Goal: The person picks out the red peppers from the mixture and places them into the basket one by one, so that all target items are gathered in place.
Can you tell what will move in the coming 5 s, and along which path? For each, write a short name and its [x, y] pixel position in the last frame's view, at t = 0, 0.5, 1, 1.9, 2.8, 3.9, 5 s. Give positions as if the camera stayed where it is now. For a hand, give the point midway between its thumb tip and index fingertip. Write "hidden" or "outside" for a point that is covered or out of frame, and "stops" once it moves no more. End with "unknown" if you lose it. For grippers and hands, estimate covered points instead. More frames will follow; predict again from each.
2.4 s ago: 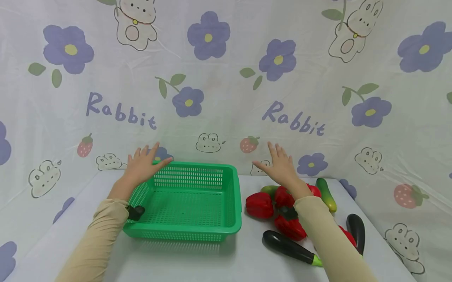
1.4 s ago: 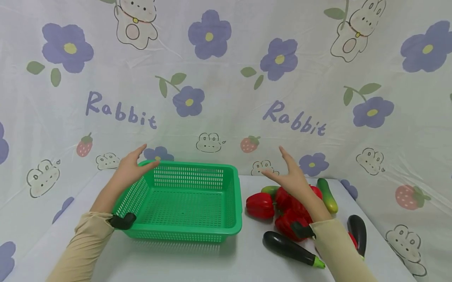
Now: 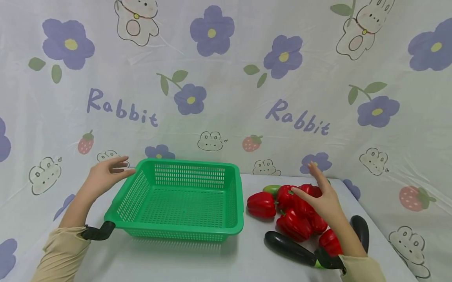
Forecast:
red bell pepper: [307, 199] [307, 199] [307, 199] [307, 199] [307, 200] [306, 192] [285, 182]
left hand: [144, 162] [137, 166] [132, 172] [133, 182] [132, 187] stops
right hand: [299, 172] [306, 178] [310, 184] [308, 190] [308, 192] [307, 185] [289, 176]

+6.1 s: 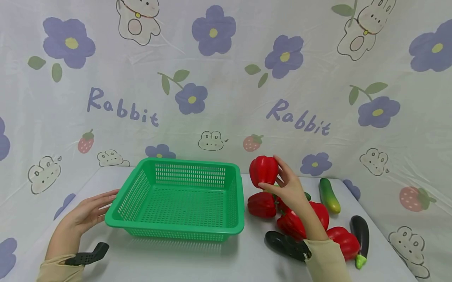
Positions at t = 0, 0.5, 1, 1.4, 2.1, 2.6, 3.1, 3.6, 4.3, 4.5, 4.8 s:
red bell pepper: [264, 172] [255, 166] [243, 162] [238, 162] [227, 162] [222, 165] [219, 170] [217, 176] [216, 184] stops
right hand: [268, 167] [260, 161] [249, 158] [243, 157] [232, 157] [227, 159] [224, 163] [222, 169] [220, 178] stops

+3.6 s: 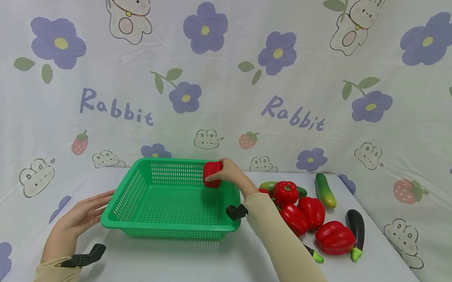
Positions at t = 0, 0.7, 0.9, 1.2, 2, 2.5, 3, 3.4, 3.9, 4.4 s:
red bell pepper: [213, 175] [212, 183] [212, 184] [212, 185] [212, 187] stops
right hand: [218, 167] [216, 177] [216, 177] [216, 177] [218, 176] [219, 177] [218, 178] [218, 178] [215, 176] [213, 172]

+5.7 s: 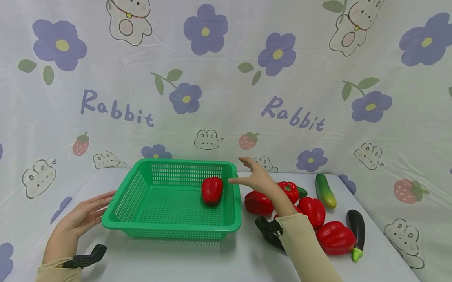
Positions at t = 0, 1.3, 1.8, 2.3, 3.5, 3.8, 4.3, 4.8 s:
right hand: [237, 167] [279, 177] [292, 185] [299, 193] [306, 201] stops

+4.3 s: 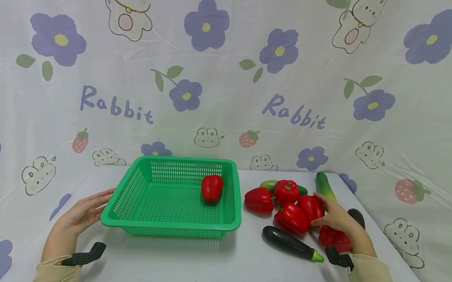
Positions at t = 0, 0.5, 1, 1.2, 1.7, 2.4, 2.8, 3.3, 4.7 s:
red bell pepper: [311, 211] [311, 208] [312, 201] [312, 198] [310, 188] [297, 175] [285, 171] [270, 165] [238, 159]
right hand: [308, 202] [309, 200] [309, 195] [310, 192] [309, 183] [298, 172] [288, 167] [275, 162] [244, 157]

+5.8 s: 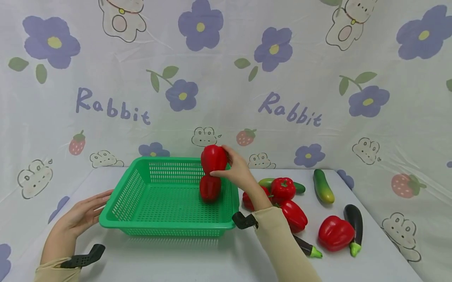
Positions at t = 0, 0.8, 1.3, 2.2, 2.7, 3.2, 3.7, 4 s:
red bell pepper: [214, 160] [201, 165] [196, 169] [192, 175] [191, 176] [190, 178] [189, 180] [190, 182]
right hand: [222, 157] [208, 160] [204, 164] [201, 168] [200, 170] [198, 172] stops

